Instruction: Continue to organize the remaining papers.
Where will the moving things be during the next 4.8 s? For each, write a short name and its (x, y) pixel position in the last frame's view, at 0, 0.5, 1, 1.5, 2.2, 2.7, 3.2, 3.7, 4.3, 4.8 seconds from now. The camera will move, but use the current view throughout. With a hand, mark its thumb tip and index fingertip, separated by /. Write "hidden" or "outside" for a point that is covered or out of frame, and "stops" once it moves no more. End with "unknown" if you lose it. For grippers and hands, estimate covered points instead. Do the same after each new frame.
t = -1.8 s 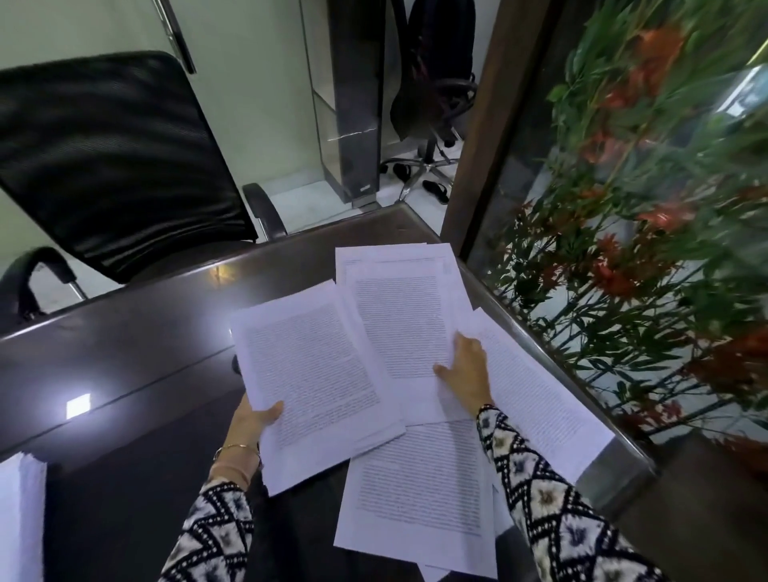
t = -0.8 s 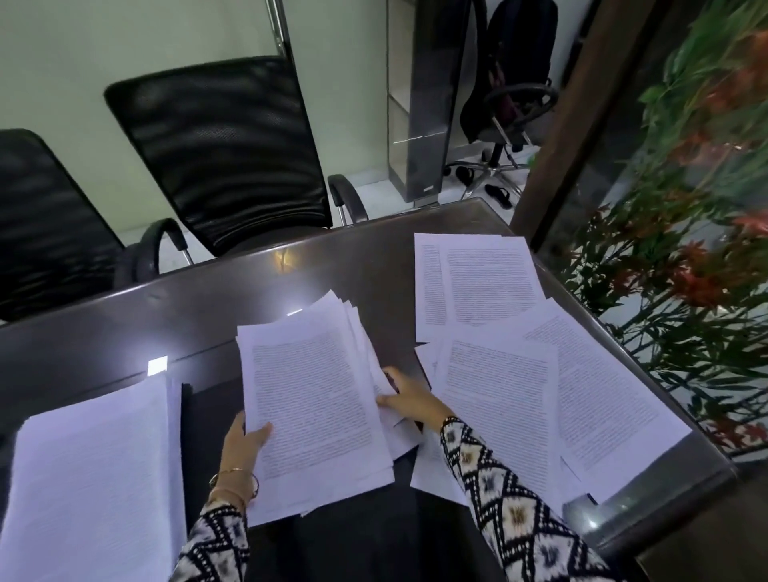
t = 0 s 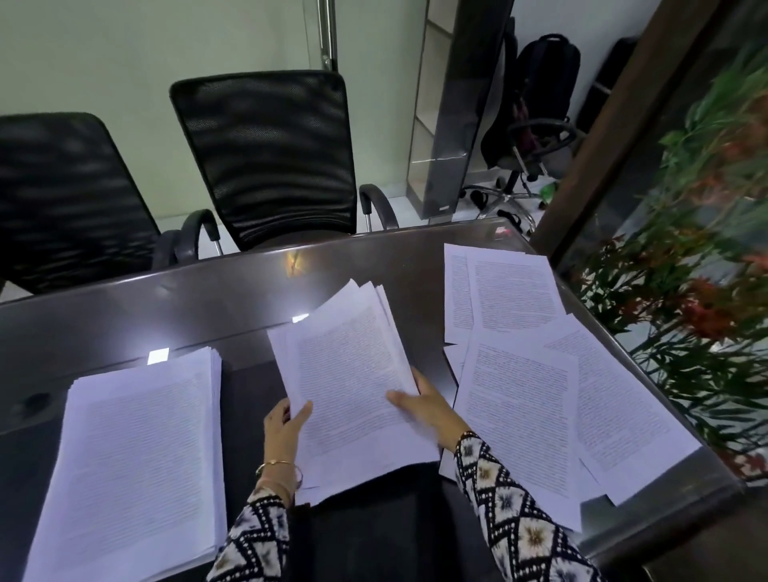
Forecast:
sheaf of printed papers: (354, 390) (367, 395) (349, 407) (371, 429) (341, 364) (360, 398) (357, 416) (337, 388) (365, 424) (378, 435)
left hand: (314, 401)/(307, 401) (325, 382)/(335, 382) (330, 432)/(314, 423) (314, 405)/(310, 407) (317, 412)/(309, 406) (330, 441)/(329, 422) (329, 369)/(331, 358) (314, 404)/(313, 408) (296, 429)/(299, 430) (308, 423)/(297, 412)
right hand: (384, 399)/(388, 374) (415, 392)/(410, 377) (413, 416)/(410, 401) (414, 376)/(414, 378) (399, 376)/(402, 370) (391, 403)/(398, 386) (379, 343)/(372, 328) (366, 379)/(374, 387) (421, 425)/(421, 405) (435, 400)/(432, 404)

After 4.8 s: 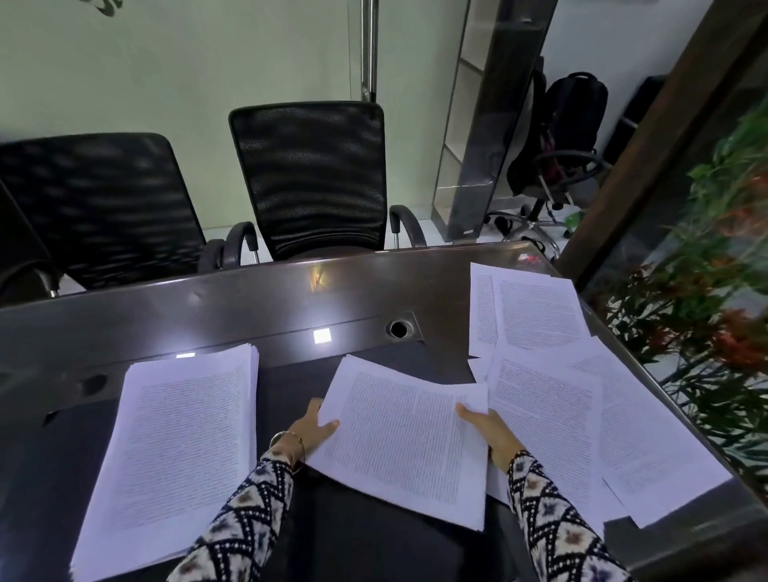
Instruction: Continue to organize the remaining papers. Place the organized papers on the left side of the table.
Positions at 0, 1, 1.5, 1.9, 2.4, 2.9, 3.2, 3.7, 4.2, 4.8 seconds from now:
sheaf of printed papers: (402, 438) (209, 411) (186, 445) hidden hidden hidden hidden hidden hidden hidden
bunch of loose printed sheets: (558, 396) (558, 396) (558, 396) (558, 396) (558, 396) (579, 434) (578, 441) (550, 389) (527, 324) (526, 323)
left hand: (336, 420)/(326, 410) (135, 449)/(129, 428) (112, 508)/(96, 476) (224, 436)/(230, 417) (473, 423)/(459, 408) (539, 428)/(529, 428) (537, 420)/(495, 410) (536, 388)/(523, 375) (490, 323)/(460, 315) (509, 350)/(495, 332)
right hand: (459, 408)/(455, 413) (270, 410)/(269, 397) (243, 459)/(255, 456) (303, 423)/(304, 420) (587, 428)/(607, 423) (644, 412)/(660, 422) (626, 412)/(643, 416) (588, 375)/(608, 366) (566, 337)/(590, 332) (565, 339)/(577, 339)

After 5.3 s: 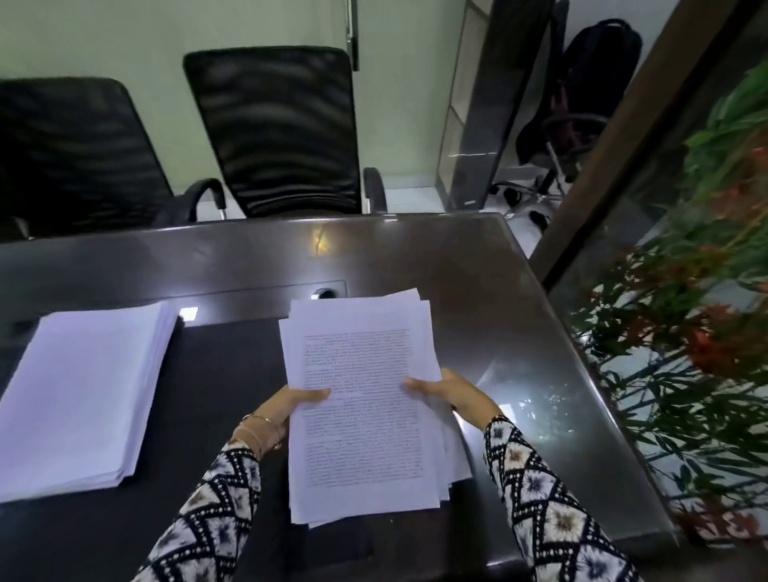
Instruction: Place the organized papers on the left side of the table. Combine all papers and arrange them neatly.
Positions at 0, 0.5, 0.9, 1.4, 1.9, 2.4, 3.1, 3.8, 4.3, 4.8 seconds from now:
bunch of loose printed sheets: (366, 408) (287, 386) (251, 397) (275, 412) (273, 379) (243, 396) (167, 370) (63, 396) hidden hidden
left hand: (337, 399)/(339, 383) (262, 387)/(267, 384) (231, 411)/(233, 411) (198, 389)/(210, 392) (201, 388)/(217, 394) (222, 415)/(224, 402) (96, 397)/(100, 382) outside/(7, 397) (8, 429)/(1, 393) (9, 429)/(8, 395)
right hand: (407, 384)/(400, 373) (343, 352)/(341, 362) (306, 372)/(309, 399) (331, 405)/(339, 394) (332, 393)/(328, 382) (285, 409)/(294, 412) (234, 367)/(230, 362) (129, 402)/(140, 376) (120, 402)/(146, 376) (119, 402)/(149, 373)

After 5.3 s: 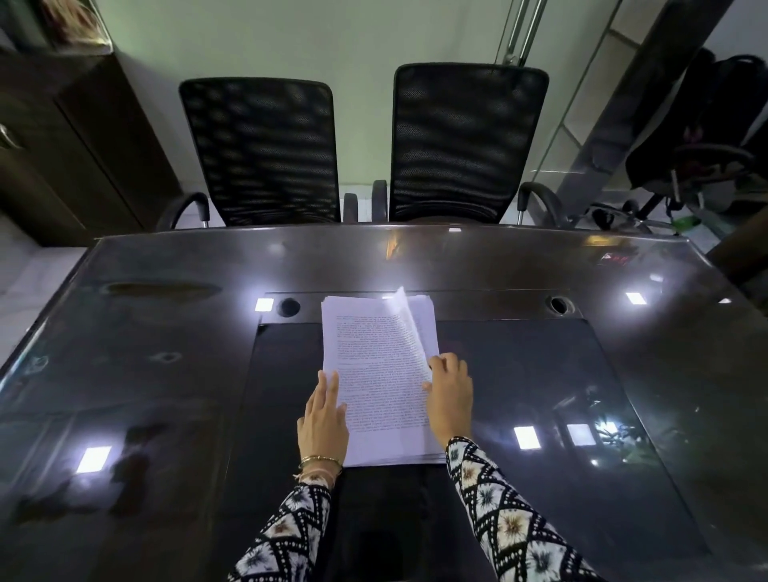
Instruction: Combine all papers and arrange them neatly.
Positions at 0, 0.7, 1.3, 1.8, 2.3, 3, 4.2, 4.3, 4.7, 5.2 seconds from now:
thick stack of printed papers: (380, 379) (380, 379) (380, 379) (379, 388) (378, 376) (388, 340) (395, 334) (394, 334) (390, 331) (397, 330)
left hand: (342, 404)/(333, 370) (336, 382)/(329, 371) (334, 391)/(306, 373) (353, 372)/(339, 372) (356, 377)/(350, 352) (362, 337)/(343, 343) (374, 325)/(352, 324) (373, 322)/(356, 337) (366, 324)/(346, 324) (372, 336)/(351, 340)
right hand: (427, 391)/(427, 369) (421, 348)/(429, 321) (426, 365)/(433, 331) (410, 364)/(426, 365) (416, 363)/(417, 360) (413, 334)/(428, 320) (431, 323)/(438, 304) (416, 340)/(427, 334) (416, 330)/(425, 320) (421, 327)/(430, 316)

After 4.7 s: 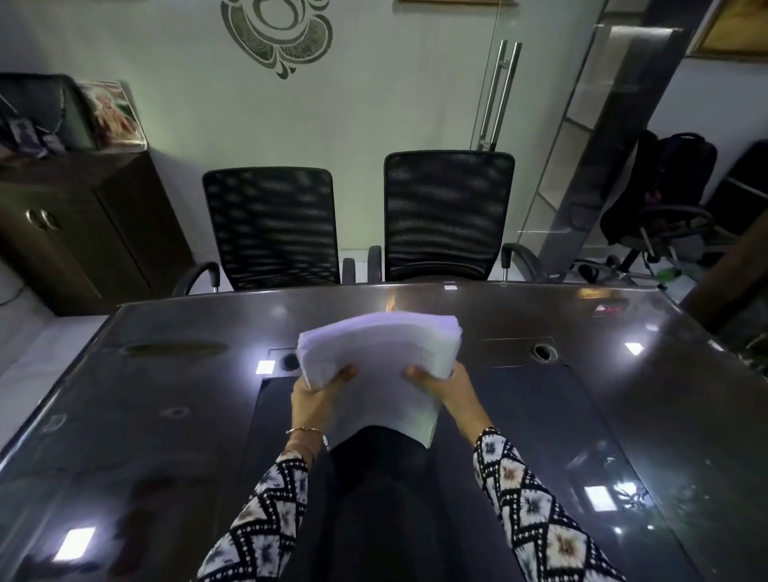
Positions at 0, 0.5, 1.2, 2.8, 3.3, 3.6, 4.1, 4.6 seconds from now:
thick stack of printed papers: (379, 374) (385, 374) (395, 384) (392, 384) (388, 410) (392, 418) (396, 386) (405, 396)
left hand: (358, 368)/(341, 370) (364, 379)/(346, 385) (362, 392)/(353, 379) (376, 427)/(364, 434) (321, 399)/(322, 389) unknown
right hand: (403, 373)/(411, 365) (406, 370)/(415, 360) (422, 386)/(426, 368) (420, 427)/(428, 430) (448, 387)/(442, 388) (445, 398)/(455, 391) (441, 400)/(451, 395) (443, 426)/(449, 412)

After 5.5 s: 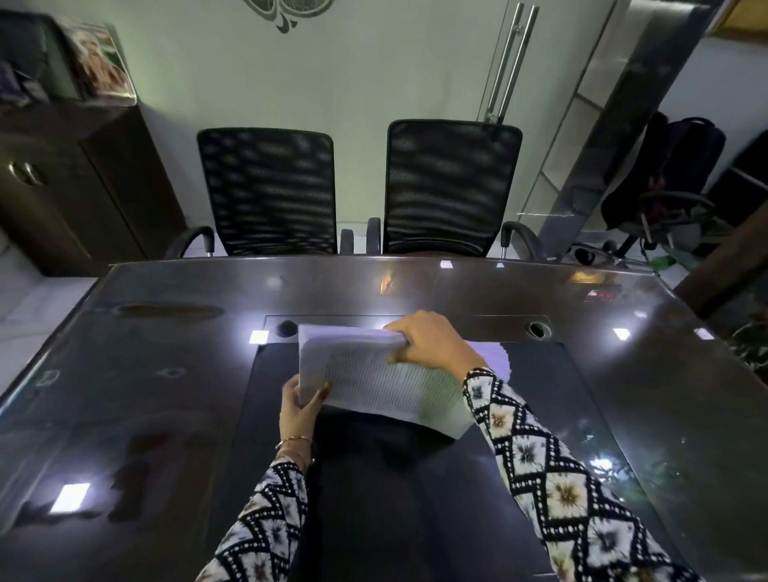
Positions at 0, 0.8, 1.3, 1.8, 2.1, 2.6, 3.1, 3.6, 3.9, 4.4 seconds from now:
thick stack of printed papers: (390, 376) (399, 347) (396, 355) (391, 411) stops
left hand: (335, 383)/(314, 377) (348, 375)/(347, 363) (345, 374)/(340, 373) (338, 423)/(331, 407) (336, 422)/(333, 408) (335, 397)/(327, 399) (374, 364)/(365, 351) (377, 368)/(345, 346) (377, 368)/(343, 346) (376, 374)/(336, 354)
right hand: (386, 359)/(391, 346) (420, 365)/(424, 359) (418, 369)/(423, 358) (436, 384)/(439, 388) (437, 381)/(438, 383) (436, 373)/(440, 380) (392, 364)/(401, 340) (392, 365)/(400, 338) (390, 364)/(406, 337) (400, 399)/(429, 368)

